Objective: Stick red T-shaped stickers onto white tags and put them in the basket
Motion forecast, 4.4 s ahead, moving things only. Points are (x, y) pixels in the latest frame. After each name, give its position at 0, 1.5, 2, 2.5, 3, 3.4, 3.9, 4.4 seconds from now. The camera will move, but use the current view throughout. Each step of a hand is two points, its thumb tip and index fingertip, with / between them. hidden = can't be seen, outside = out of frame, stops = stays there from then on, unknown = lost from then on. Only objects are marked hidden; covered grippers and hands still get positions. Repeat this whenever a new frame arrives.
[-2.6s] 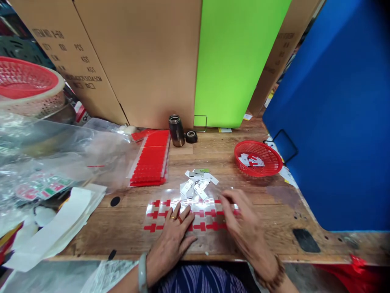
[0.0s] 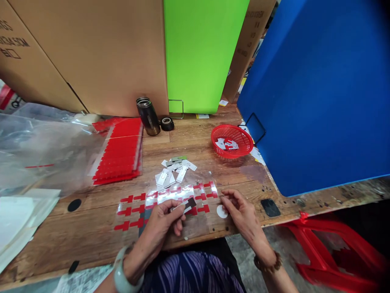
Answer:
small white tag: (186, 206) (206, 183) (206, 185) (193, 205) (191, 215) stops
red T-shaped sticker: (211, 195) (212, 195) (218, 207) (205, 206) (198, 216) stops
left hand: (189, 206)/(185, 214) (209, 181)/(209, 183) (210, 182)/(209, 184) (200, 211)/(199, 198) (197, 223)/(197, 209) (199, 224)/(199, 210) (197, 223)/(197, 209) (194, 223)/(196, 209)
right hand: (220, 199)/(219, 195) (218, 197)/(217, 201) (225, 208)/(225, 210) (213, 204)/(216, 206) (205, 214)/(207, 217) stops

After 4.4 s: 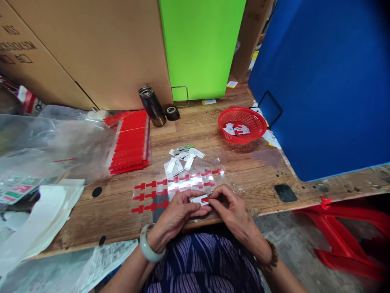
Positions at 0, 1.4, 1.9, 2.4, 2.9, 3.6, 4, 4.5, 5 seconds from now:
small white tag: (199, 200) (196, 195) (195, 197) (196, 197) (194, 198) (192, 197) (193, 198) (193, 201) (219, 146)
red T-shaped sticker: (205, 200) (203, 197) (204, 198) (203, 199) (201, 200) (201, 197) (201, 200) (200, 201) (226, 149)
left hand: (203, 207)/(204, 194) (205, 196)/(200, 191) (204, 200)/(199, 193) (204, 201)/(200, 194) (203, 201)/(198, 193) (200, 200)/(196, 192) (200, 202)/(195, 193) (201, 201)/(199, 196) (174, 172)/(171, 167)
right hand: (212, 199)/(213, 202) (209, 197)/(209, 201) (213, 196)/(211, 200) (212, 196)/(210, 201) (210, 196)/(206, 199) (217, 188)/(215, 176) (203, 190)/(202, 198) (200, 196)/(203, 202) (228, 148)/(229, 150)

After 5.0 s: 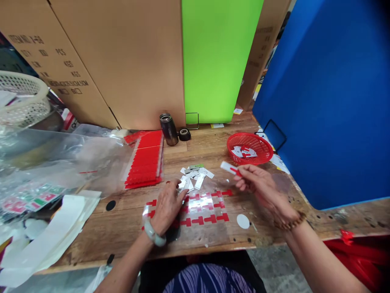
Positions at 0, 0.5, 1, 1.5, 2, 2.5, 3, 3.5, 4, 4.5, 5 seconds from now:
small white tag: hidden hidden (193, 181) (214, 186) (214, 187) (214, 188) (214, 188) (213, 198) (209, 213) stops
red T-shaped sticker: (227, 193) (227, 193) (227, 193) (226, 193) (226, 193) (227, 194) (227, 199) (227, 206) (215, 214) stops
left hand: (186, 190)/(183, 185) (179, 188)/(180, 190) (194, 183)/(194, 183) (215, 185)/(213, 185) (217, 187)/(214, 186) (215, 188)/(213, 186) (214, 188)/(213, 186) (213, 199)/(212, 193) (211, 216)/(211, 208) stops
right hand: (238, 170)/(238, 172) (237, 184)/(235, 182) (236, 193)/(232, 193) (234, 191)/(230, 192) (234, 190)/(231, 194) (233, 197)/(230, 201) (234, 204)/(230, 206) (234, 205)/(237, 206) (222, 212)/(224, 215) stops

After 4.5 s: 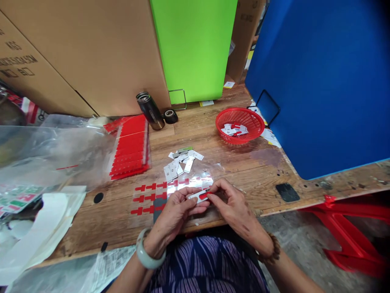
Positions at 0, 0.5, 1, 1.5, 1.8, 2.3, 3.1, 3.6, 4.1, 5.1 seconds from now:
small white tag: (197, 196) (198, 196) (197, 195) (195, 193) (194, 194) (193, 196) (191, 197) (191, 197) (191, 197) (191, 202)
left hand: (201, 198)/(200, 191) (202, 198)/(201, 190) (205, 198)/(200, 191) (202, 195)/(196, 189) (202, 196)/(196, 190) (201, 198)/(195, 192) (199, 201)/(194, 194) (199, 199)/(193, 192) (199, 199)/(193, 193) (201, 202)/(198, 199)
right hand: (210, 194)/(211, 196) (211, 194)/(211, 196) (211, 194)/(211, 196) (209, 197)/(208, 200) (211, 195)/(209, 199) (210, 193)/(207, 195) (207, 194)/(204, 195) (211, 188)/(206, 188) (201, 195)/(201, 193) (199, 194)/(204, 201)

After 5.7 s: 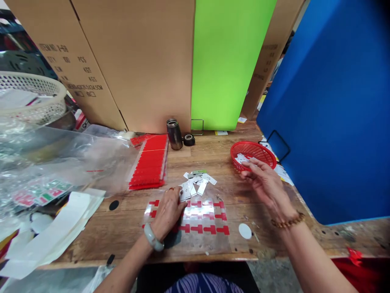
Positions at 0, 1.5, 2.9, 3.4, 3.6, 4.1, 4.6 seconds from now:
clear sheet of red T-shaped stickers: (186, 217) (189, 218) (189, 223) (189, 222) (191, 222) (191, 223) (194, 221)
small white tag: hidden (177, 183) (218, 213) (218, 209) (218, 206) (219, 206) (215, 219)
red T-shaped sticker: (224, 230) (224, 230) (224, 230) (225, 229) (228, 223) (226, 228) (224, 222)
left hand: (184, 201)/(184, 192) (179, 180)/(175, 182) (224, 214)/(219, 210) (224, 212)/(219, 207) (223, 208)/(219, 203) (223, 210)/(220, 203) (221, 228)/(216, 213)
right hand: (249, 164)/(251, 162) (222, 231)/(217, 213) (233, 228)/(226, 226) (234, 224)/(229, 230) (234, 222)/(230, 227) (238, 230)/(235, 234) (232, 219)/(233, 221)

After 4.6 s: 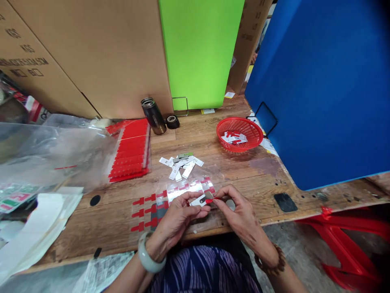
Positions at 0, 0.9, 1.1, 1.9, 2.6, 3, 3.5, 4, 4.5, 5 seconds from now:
small white tag: (200, 200) (200, 207) (199, 207) (197, 205) (196, 202) (196, 204) (196, 205) (195, 205) (194, 206) (192, 208)
red T-shaped sticker: (209, 202) (205, 206) (205, 206) (204, 206) (203, 203) (204, 204) (203, 205) (202, 205) (202, 205) (201, 208)
left hand: (205, 208)/(202, 195) (206, 215)/(202, 200) (206, 214)/(202, 200) (206, 207)/(200, 200) (205, 205)/(198, 198) (205, 207)/(198, 200) (206, 208)/(198, 201) stops
right hand: (217, 199)/(217, 200) (212, 205)/(213, 207) (212, 205)/(213, 207) (211, 204)/(210, 208) (212, 201)/(210, 207) (211, 200)/(208, 202) (212, 201)/(208, 204) (209, 201)/(205, 201) (212, 194)/(210, 208) (204, 200)/(204, 207)

